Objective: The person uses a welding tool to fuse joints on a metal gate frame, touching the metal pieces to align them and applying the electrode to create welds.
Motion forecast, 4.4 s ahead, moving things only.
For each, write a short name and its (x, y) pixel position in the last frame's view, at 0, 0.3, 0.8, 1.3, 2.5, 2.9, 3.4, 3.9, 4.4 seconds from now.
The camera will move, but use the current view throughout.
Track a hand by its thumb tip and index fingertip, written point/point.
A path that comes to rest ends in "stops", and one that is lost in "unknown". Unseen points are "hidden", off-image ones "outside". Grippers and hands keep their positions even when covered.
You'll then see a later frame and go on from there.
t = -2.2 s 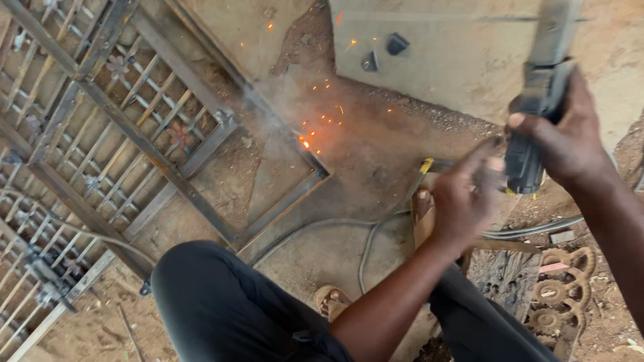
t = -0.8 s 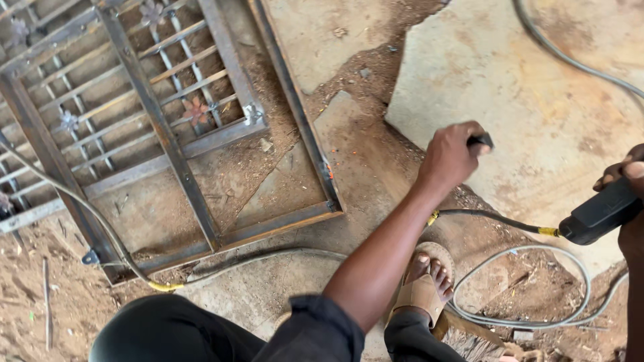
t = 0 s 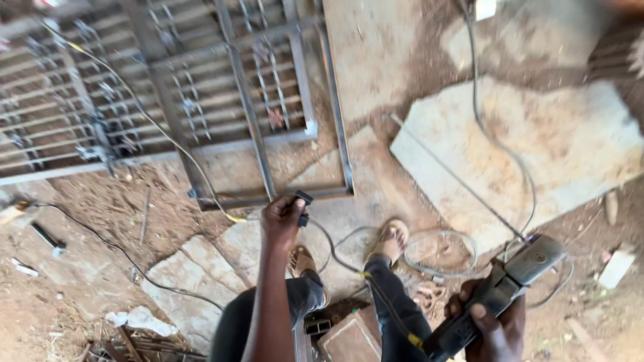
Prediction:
welding electrode holder with rod: (500, 292) (492, 234) (436, 149) (434, 133) (428, 128) (422, 72) (410, 63) (422, 53) (413, 62)
small dark metal hinge piece: (303, 197) (262, 153) (265, 45) outside outside outside outside stops
left hand: (302, 198)/(303, 197) (272, 158)/(275, 157) (279, 59)/(273, 63) outside outside outside outside outside outside
right hand: (475, 307)/(498, 262) (466, 244)/(495, 206) (401, 152)/(434, 149) (400, 131)/(448, 129) (389, 139)/(438, 120) (387, 88)/(429, 65) (381, 73)/(417, 54) (398, 51)/(419, 53) (387, 60)/(414, 58)

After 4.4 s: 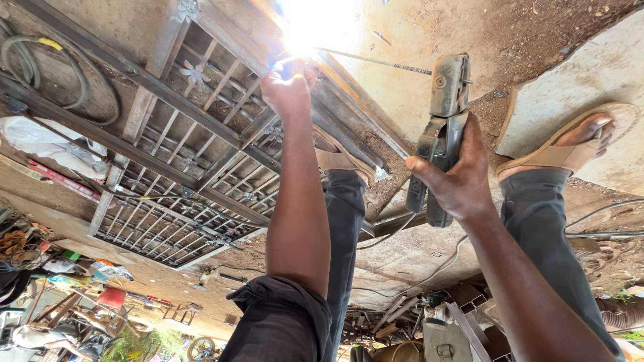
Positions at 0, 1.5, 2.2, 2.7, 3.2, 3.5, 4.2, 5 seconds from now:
welding electrode holder with rod: (443, 136) (450, 143) (444, 138) (448, 131) (446, 127) (445, 125) (445, 122) (439, 120)
small dark metal hinge piece: hidden hidden (390, 191) (397, 199) (401, 194) (403, 191) (399, 187) (395, 185)
left hand: (300, 68)/(303, 58) (296, 62)/(297, 70) (404, 177)/(406, 164) (421, 185)/(419, 169) (430, 180)/(421, 162) (431, 178)/(420, 160) (426, 175)/(415, 158) (424, 175)/(410, 156)
right hand: (406, 158)/(443, 119) (418, 162)/(446, 132) (418, 152)/(441, 124) (421, 148)/(445, 122) (420, 146)/(442, 116) (419, 143)/(443, 115) (415, 144)/(446, 108) (413, 143)/(439, 108)

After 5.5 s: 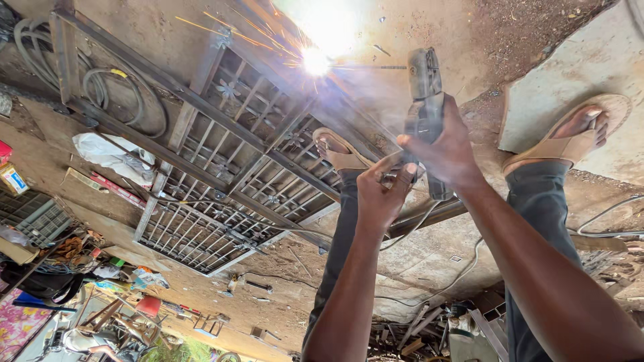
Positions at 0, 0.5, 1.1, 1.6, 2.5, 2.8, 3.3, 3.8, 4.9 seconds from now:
welding electrode holder with rod: (428, 117) (426, 117) (422, 117) (423, 118) (424, 116) (424, 116) (411, 146) (457, 183) (366, 176)
small dark metal hinge piece: (389, 178) (390, 178) (386, 180) (388, 180) (387, 181) (345, 157) (295, 129) (261, 110) (241, 107)
left hand: (413, 167)/(407, 152) (413, 166)/(403, 151) (410, 164)/(402, 148) (411, 167)/(402, 152) (411, 169)/(401, 154) (409, 173)/(402, 155) (368, 184)/(375, 171) (266, 112)/(258, 109) (249, 104)/(239, 104)
right hand: (404, 138)/(425, 105) (402, 140)/(426, 105) (400, 141)/(427, 102) (399, 142)/(423, 105) (401, 140)/(425, 108) (402, 142)/(424, 105) (384, 174)/(410, 141) (427, 204)/(473, 165) (332, 201)/(379, 158)

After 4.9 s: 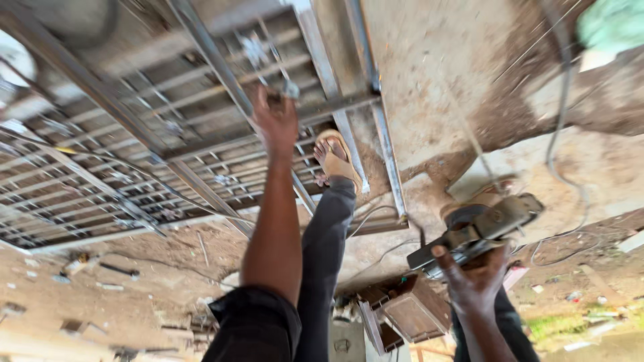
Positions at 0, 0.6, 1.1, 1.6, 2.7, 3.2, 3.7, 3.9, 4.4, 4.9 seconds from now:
welding electrode holder with rod: (478, 233) (527, 13) outside outside outside outside outside outside outside outside
small dark metal hinge piece: (279, 98) outside outside outside outside outside outside outside outside outside
left hand: (289, 98)/(277, 93) outside outside outside outside outside outside outside outside outside
right hand: (437, 249)/(484, 219) (467, 35)/outside outside outside outside outside outside outside outside outside

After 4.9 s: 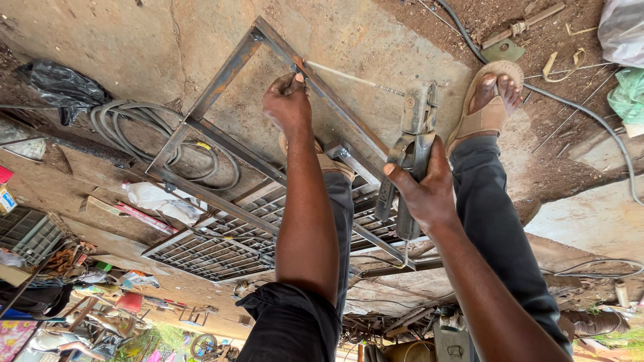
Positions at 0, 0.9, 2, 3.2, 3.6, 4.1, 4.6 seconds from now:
left hand: (297, 78)/(294, 76) (299, 83)/(299, 82) (297, 93)/(299, 89) (372, 174)/(377, 165) (385, 192)/(381, 173) (388, 191)/(380, 172) (386, 191)/(376, 172)
right hand: (386, 166)/(408, 144) (383, 166)/(403, 145) (393, 159)/(413, 138) (394, 153)/(404, 139) (392, 153)/(403, 142) stops

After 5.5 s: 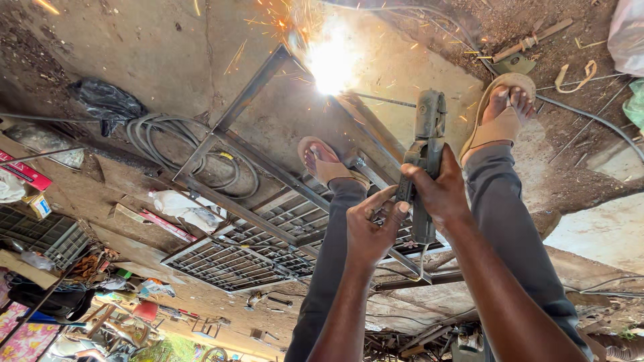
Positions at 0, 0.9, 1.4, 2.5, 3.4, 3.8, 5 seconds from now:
left hand: (406, 205)/(399, 187) (401, 200)/(393, 184) (399, 199)/(391, 183) (395, 198)/(387, 182) (390, 194)/(382, 183) stops
right hand: (406, 167)/(419, 155) (402, 164)/(415, 151) (400, 163)/(414, 147) (396, 165)/(412, 148) (394, 163)/(411, 145) (393, 162)/(412, 144) (392, 159)/(414, 137)

